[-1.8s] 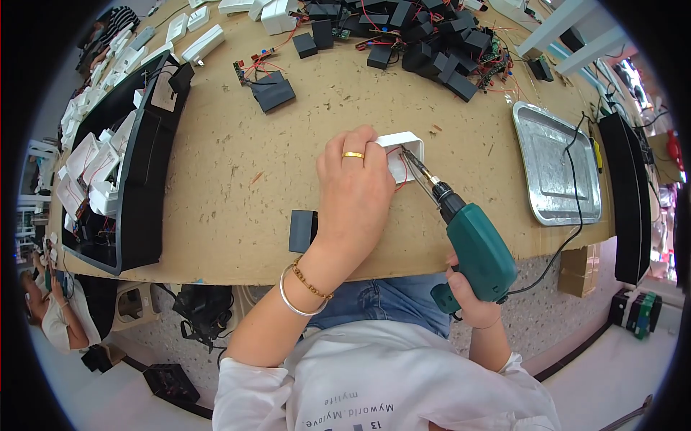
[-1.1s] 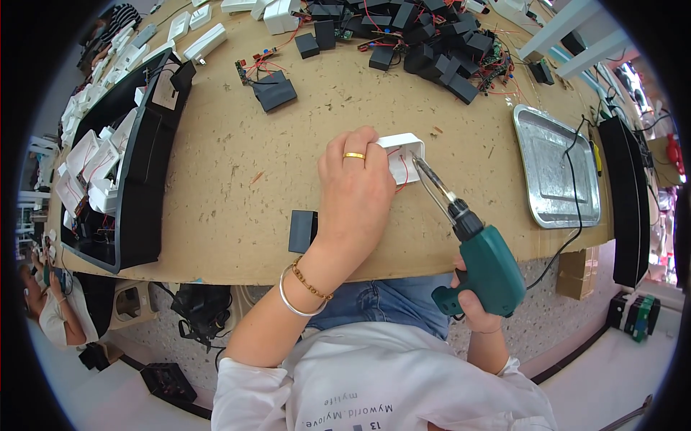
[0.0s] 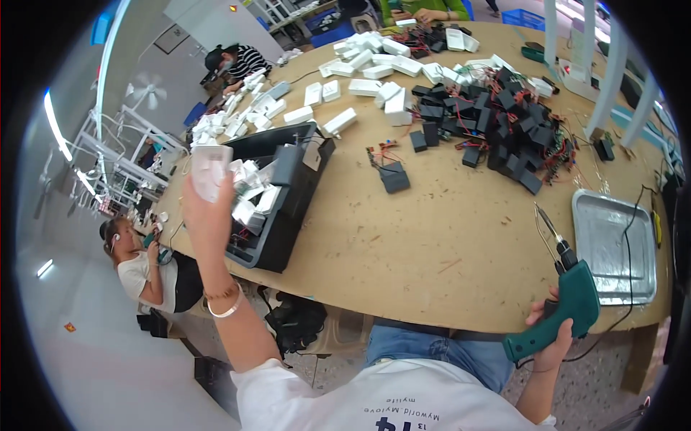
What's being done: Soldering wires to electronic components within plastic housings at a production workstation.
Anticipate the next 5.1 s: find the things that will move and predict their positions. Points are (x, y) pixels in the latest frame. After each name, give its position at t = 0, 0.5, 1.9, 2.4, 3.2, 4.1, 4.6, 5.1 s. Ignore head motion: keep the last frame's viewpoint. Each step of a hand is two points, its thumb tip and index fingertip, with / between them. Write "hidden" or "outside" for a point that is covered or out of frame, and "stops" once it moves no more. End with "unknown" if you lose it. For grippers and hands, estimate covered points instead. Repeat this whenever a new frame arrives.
green soldering gun: (573, 298) (574, 296) (648, 292) (626, 276) (623, 264) (623, 261) (622, 263) (622, 266)
white plastic housing: (212, 172) (233, 176) hidden hidden hidden hidden hidden hidden
white plastic housing: hidden hidden hidden hidden (412, 189) (489, 242) (477, 236) (477, 236)
white plastic housing: hidden hidden hidden hidden hidden (440, 337) (458, 341) (470, 343)
white plug housing with prongs: (398, 106) (398, 106) (398, 106) (398, 106) (442, 187) (412, 184) stops
black box capacitor with wires: hidden hidden hidden hidden (453, 209) (446, 196) stops
left hand: (227, 174)/(202, 171) (248, 185)/(221, 176) (426, 120)/(410, 113) (408, 68)/(405, 68) (471, 142)/(459, 124) (471, 246)/(473, 225) (470, 379)/(482, 379) (466, 340)/(476, 327)
right hand: (572, 319)/(553, 288) (568, 319)/(556, 286) (641, 306)/(642, 269) (615, 297)/(617, 266) (615, 279)/(612, 250) (616, 275)/(610, 242) stops

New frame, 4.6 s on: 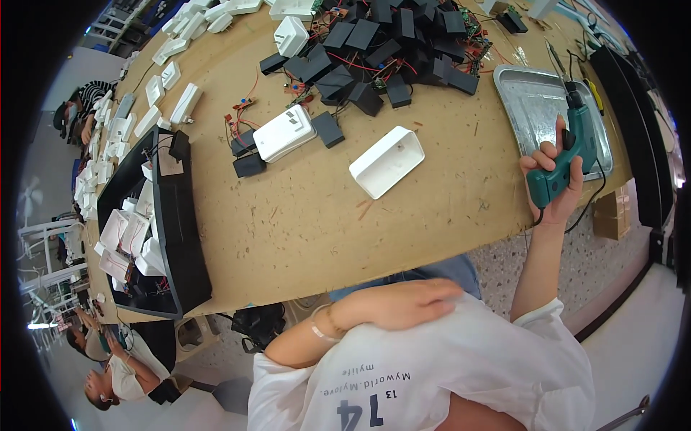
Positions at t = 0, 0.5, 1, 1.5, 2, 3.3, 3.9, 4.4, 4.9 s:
green soldering gun: (575, 142) (575, 145) (574, 145) (576, 147) (577, 149) (516, 255) (500, 242) stops
white plastic housing: (387, 162) (387, 162) (387, 162) (387, 162) (387, 162) (397, 162) stops
white plastic housing: (417, 274) (430, 262) (256, 186) (221, 185) stops
black capacitor with wired circuit board: (249, 165) (249, 165) (252, 160) (254, 157) (199, 136) (381, 268) stops
left hand: (449, 310)/(461, 303) (424, 260)/(428, 242) (256, 181)/(238, 163) (249, 120)/(253, 113) (157, 97)/(171, 91) (394, 180)/(388, 177) (395, 182)/(388, 176) (394, 180)/(390, 181) (398, 186)/(392, 177)
right hand: (580, 162)/(555, 120) (574, 161)/(554, 122) (566, 165)/(549, 125) (565, 166)/(550, 126) (568, 170)/(552, 130) (498, 289)/(489, 242) (477, 278)/(485, 234) (476, 270)/(482, 238) (476, 270)/(480, 243)

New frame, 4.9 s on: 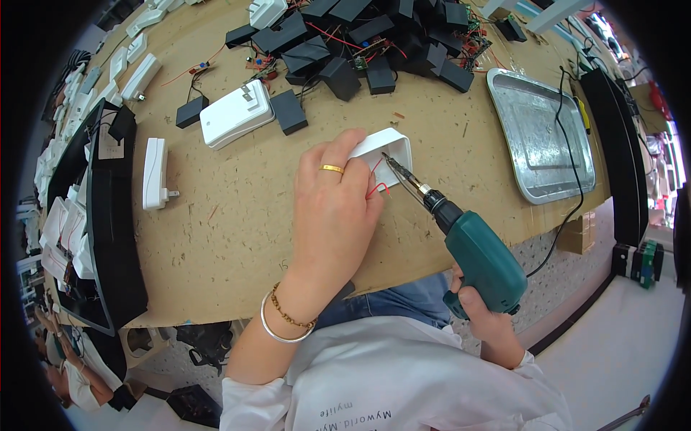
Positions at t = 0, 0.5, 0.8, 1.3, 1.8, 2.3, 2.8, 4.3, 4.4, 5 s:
left hand: (367, 189)/(362, 177) (364, 185)/(360, 186) (363, 183)/(359, 184) (366, 184)/(364, 179) (365, 207)/(363, 179) (366, 179)/(361, 173) (371, 183)/(370, 175) stops
right hand: (454, 292)/(458, 261) (453, 293)/(456, 267) (454, 295)/(457, 263) (456, 299)/(458, 266) (454, 299)/(455, 269) (449, 297)/(451, 280) (449, 296)/(451, 284) (449, 291)/(452, 275) stops

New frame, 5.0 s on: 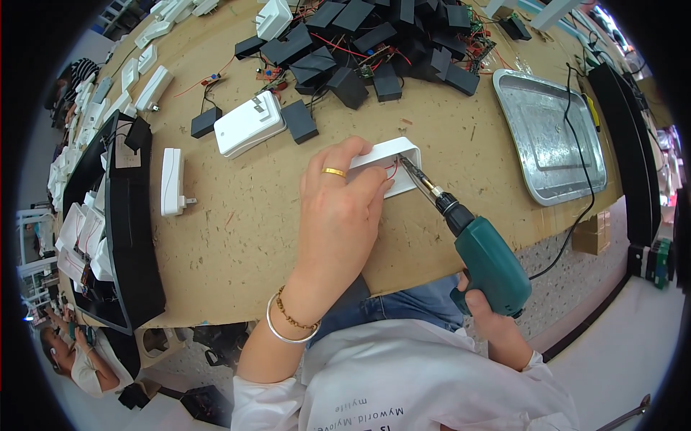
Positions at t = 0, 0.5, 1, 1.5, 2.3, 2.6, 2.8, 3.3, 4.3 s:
green soldering gun: (489, 263) (497, 278) (493, 267) (492, 264) (495, 263) (500, 269) (511, 282) (522, 265) (514, 244)
white plastic housing: (380, 169) (380, 169) (382, 169) (383, 169) (385, 169) (385, 168) (385, 168) (379, 169) (85, 208)
left hand: (382, 185)/(378, 178) (382, 185)/(378, 178) (382, 188)/(381, 179) (384, 187)/(381, 180) (383, 186)/(381, 180) (384, 186)/(382, 180) (383, 185)/(381, 180) (387, 184)/(375, 165) (123, 203)/(97, 196)
right hand: (461, 291)/(463, 273) (473, 307)/(472, 270) (464, 299)/(467, 262) (462, 296)/(468, 260) (463, 291)/(470, 263) (473, 299)/(475, 264) (486, 316)/(476, 267) (507, 297)/(484, 256) (505, 273)/(489, 236)

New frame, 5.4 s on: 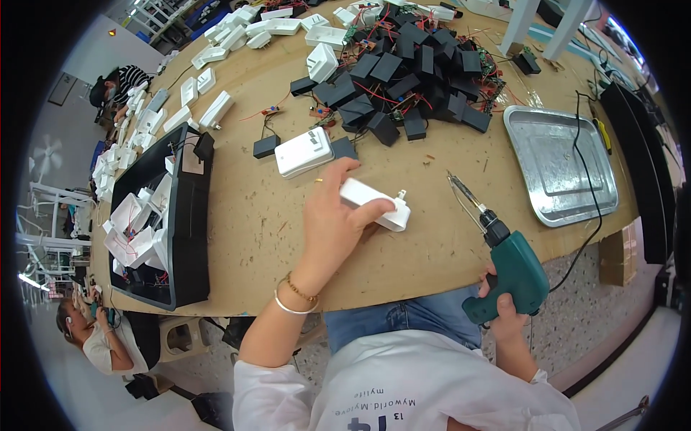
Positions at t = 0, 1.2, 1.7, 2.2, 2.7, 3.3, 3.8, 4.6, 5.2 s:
green soldering gun: (516, 272) (516, 263) (514, 264) (514, 265) (530, 273) (530, 277) (504, 295) (501, 288) (502, 285)
white plastic housing: (375, 205) (402, 199) (402, 199) (402, 199) (402, 199) (402, 199) (407, 197) stops
black capacitor with wired circuit board: (266, 147) (266, 147) (263, 161) (261, 176) (428, 299) (317, 252) (327, 262) stops
left hand: (384, 198)/(352, 178) (276, 97)/(243, 99) (305, 85)/(296, 83) (252, 131)/(262, 128) (405, 223)/(401, 224) (394, 221)/(390, 218) (405, 216)/(400, 216) (404, 220)/(404, 206) unknown
right hand: (502, 297)/(490, 265) (504, 288)/(492, 262) (500, 285)/(491, 262) (503, 290)/(491, 261) (521, 299)/(501, 264) (524, 306)/(499, 269) (478, 318)/(488, 280) (474, 314)/(484, 279) (478, 306)/(485, 280)

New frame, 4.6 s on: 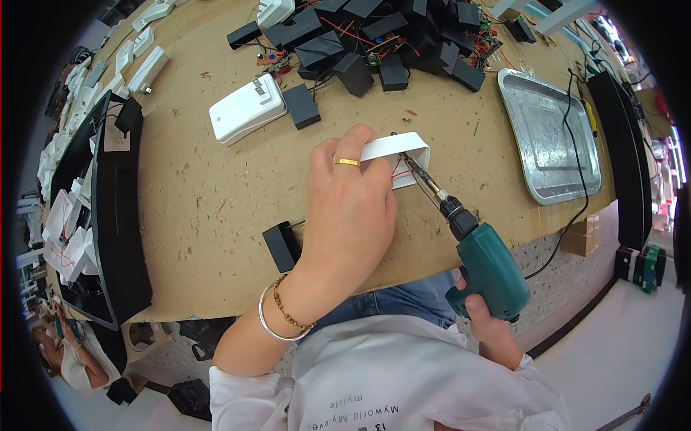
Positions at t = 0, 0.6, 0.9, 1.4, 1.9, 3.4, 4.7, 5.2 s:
green soldering gun: (489, 269) (491, 266) (492, 268) (493, 270) (490, 273) (518, 293) stops
right hand: (461, 299)/(468, 258) (465, 290)/(470, 259) (459, 292)/(466, 263) (463, 297)/(467, 266) (460, 299)/(465, 265) (491, 328)/(481, 272) (485, 327)/(477, 268) (485, 327)/(479, 265)

